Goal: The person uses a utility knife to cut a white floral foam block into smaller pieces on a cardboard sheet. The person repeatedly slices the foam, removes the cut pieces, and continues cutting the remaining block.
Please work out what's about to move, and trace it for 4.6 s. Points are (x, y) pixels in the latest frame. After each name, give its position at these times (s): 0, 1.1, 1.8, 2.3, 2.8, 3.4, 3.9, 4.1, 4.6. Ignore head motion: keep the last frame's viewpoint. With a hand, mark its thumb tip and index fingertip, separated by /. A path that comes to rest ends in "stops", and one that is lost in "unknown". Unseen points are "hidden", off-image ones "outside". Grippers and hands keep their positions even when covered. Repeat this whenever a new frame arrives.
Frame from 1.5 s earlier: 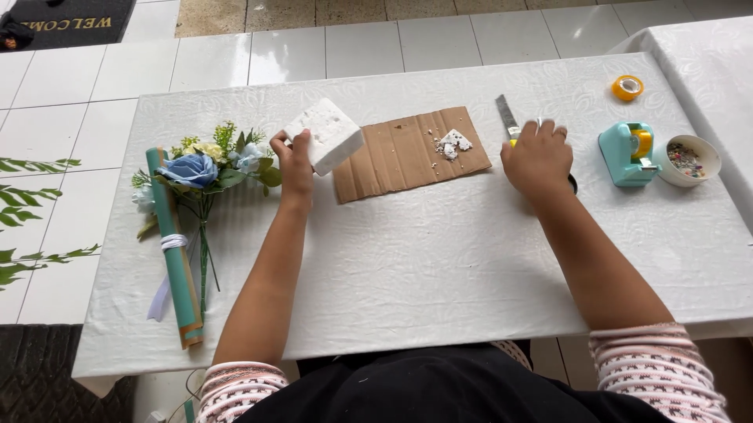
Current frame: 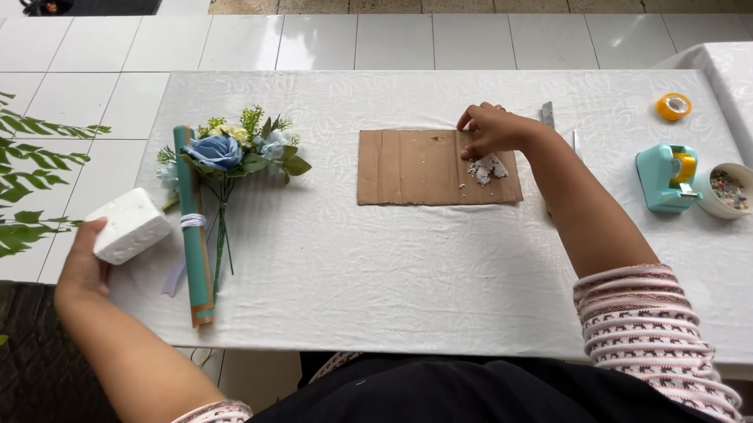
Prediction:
white foam block: (129, 224) (147, 207) (389, 185) (465, 324) (360, 247) (352, 286) (367, 138) (414, 146) (474, 169)
brown cardboard sheet: (439, 167) (652, 401) (638, 284) (616, 106) (523, 156) (569, 23) (426, 194) (426, 194) (435, 194)
left hand: (104, 218)/(118, 220) (121, 214)/(107, 193) (387, 170)/(377, 161) (464, 310)/(475, 299) (355, 229)/(374, 211) (348, 268)/(352, 264) (346, 135)/(340, 122) (401, 141)/(388, 122) (417, 173)/(405, 143)
right hand: (464, 156)/(462, 133) (722, 376)/outside unknown

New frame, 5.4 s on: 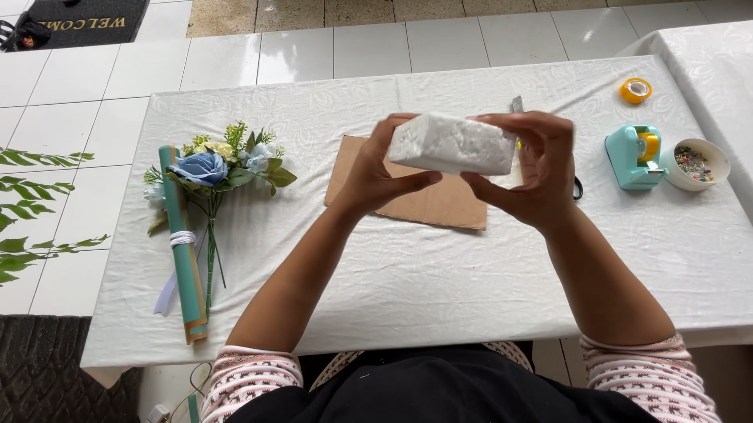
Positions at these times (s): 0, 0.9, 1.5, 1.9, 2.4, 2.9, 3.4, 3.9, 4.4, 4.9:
white foam block: (452, 145) (447, 166) (420, 167) (439, 147) (445, 187) (437, 176) (447, 161) (433, 149) stops
brown cardboard sheet: (409, 192) (409, 192) (409, 192) (409, 192) (409, 192) (409, 192) (413, 185) (407, 161) (396, 163) (419, 184)
left hand: (439, 180)/(421, 130) (415, 143)/(413, 149) (396, 158)/(401, 126) (407, 143)/(390, 137) (425, 200)/(413, 141) (429, 201)/(388, 152) (377, 171)/(350, 131) (360, 144)/(350, 140) (312, 146)/(358, 163) (428, 203)/(406, 128)
right hand: (460, 176)/(513, 112) (471, 132)/(450, 150) (441, 199)/(446, 137) (490, 139)/(485, 119) (523, 122)/(481, 136) (433, 200)/(450, 164) (453, 148)/(459, 138) (439, 150)/(444, 119) (441, 154)/(440, 114) (434, 165)/(436, 120)

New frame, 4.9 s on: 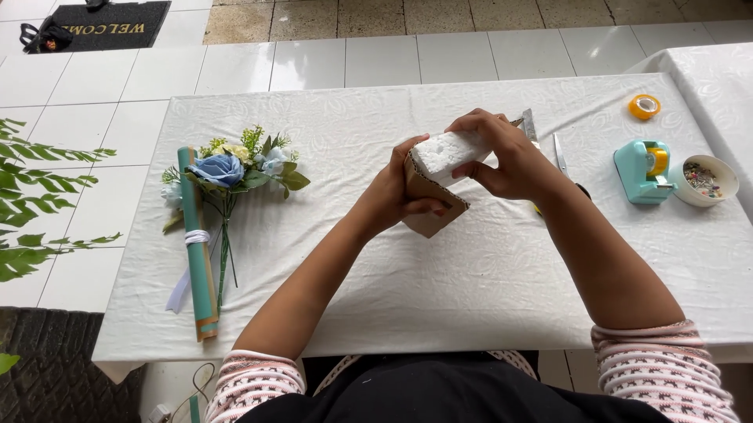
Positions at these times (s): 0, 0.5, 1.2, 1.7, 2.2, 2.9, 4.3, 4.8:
white foam block: (452, 155) (443, 149) (433, 121) (444, 123) (443, 124) (444, 140) (445, 140) (434, 145)
brown cardboard sheet: (437, 192) (433, 168) (443, 151) (449, 150) (448, 151) (451, 180) (440, 188) (434, 187)
left hand: (443, 211)/(423, 137) (448, 183)/(414, 140) (450, 153)/(416, 132) (460, 170)/(413, 118) (448, 156)/(417, 130) (432, 142)/(436, 129) (412, 129)/(421, 137) (430, 144)/(415, 142)
right hand: (450, 173)/(454, 130) (438, 166)/(447, 126) (457, 143)/(466, 110) (461, 149)/(466, 120) (449, 148)/(468, 125) (454, 185)/(464, 101) (443, 181)/(460, 107) (434, 183)/(444, 111)

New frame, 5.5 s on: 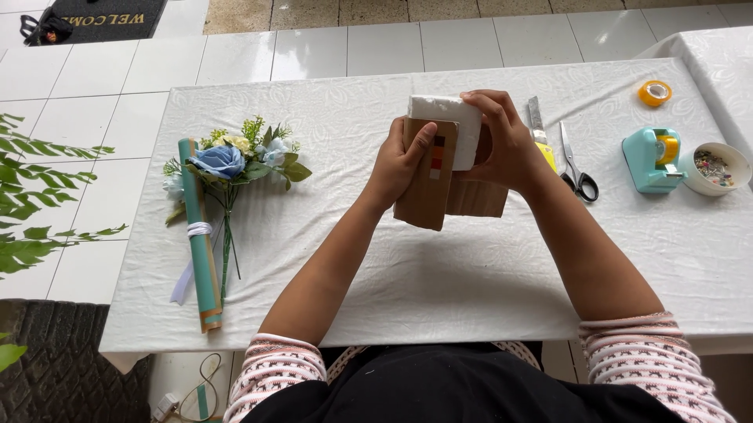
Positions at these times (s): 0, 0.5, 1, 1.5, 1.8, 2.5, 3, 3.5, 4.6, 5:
white foam block: (448, 130) (450, 130) (454, 106) (455, 112) (482, 96) (492, 193) (466, 113) (404, 146) (410, 139) (412, 139)
brown cardboard sheet: (446, 175) (442, 179) (442, 153) (446, 167) (451, 163) (360, 170) stops
yellow utility knife: (544, 152) (544, 152) (544, 152) (544, 152) (544, 152) (544, 152) (544, 152) (541, 146) (458, 152) (465, 145)
left hand: (436, 124)/(427, 124) (455, 147)/(426, 126) (463, 144)/(422, 107) (464, 160)/(419, 105) (465, 151)/(424, 91) (483, 199)/(477, 135) (469, 143)/(438, 103) (399, 175)/(396, 132) (425, 128)/(399, 129) (426, 128)/(399, 129)
right hand: (443, 171)/(464, 97) (442, 171)/(469, 102) (486, 124)/(481, 99) (476, 130)/(480, 103) (511, 104)/(495, 89) (487, 165)/(468, 136) (506, 151)/(503, 110) (527, 166)/(544, 139) (456, 178)/(449, 163) (461, 173)/(457, 165)

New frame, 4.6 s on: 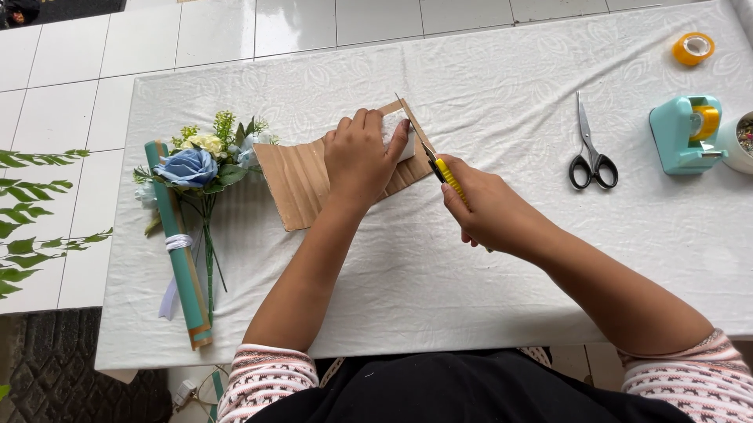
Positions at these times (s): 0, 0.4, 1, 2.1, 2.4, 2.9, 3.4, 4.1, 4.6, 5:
yellow utility knife: (440, 170) (447, 164) (443, 159) (442, 158) (443, 154) (441, 158) (439, 157) (442, 158) (450, 166) (443, 155)
right hand: (444, 188)/(437, 167) (449, 184)/(447, 169) (448, 178)/(446, 169) (449, 179)/(446, 172) (449, 177)/(444, 172) (448, 181)/(445, 177) (446, 180)/(442, 173) (445, 179)/(441, 176) (455, 187)/(450, 184) (448, 177)/(445, 179)

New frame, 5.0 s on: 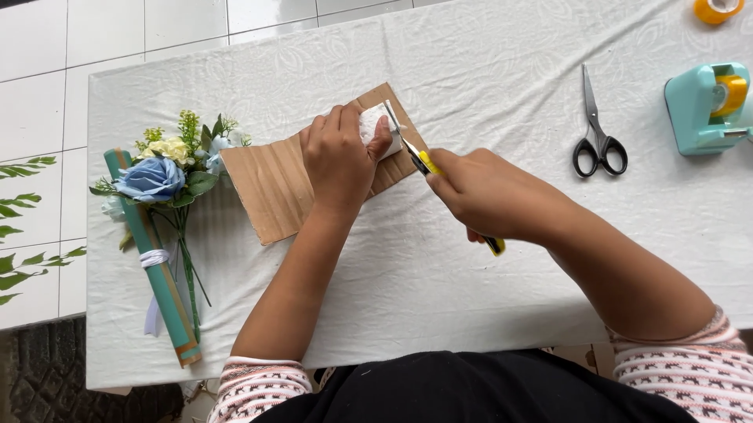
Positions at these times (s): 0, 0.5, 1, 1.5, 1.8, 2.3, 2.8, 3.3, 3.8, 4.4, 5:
thin white foam slice: hidden hidden hidden hidden (394, 112) (396, 114) (396, 112) (398, 112) (412, 121) (436, 132) (436, 132)
right hand: (435, 184)/(433, 182) (441, 181)/(434, 177) (443, 188)/(443, 191) (441, 192)/(443, 195) (437, 189)/(445, 195) (432, 179)/(443, 189) (439, 184)/(452, 195) stops

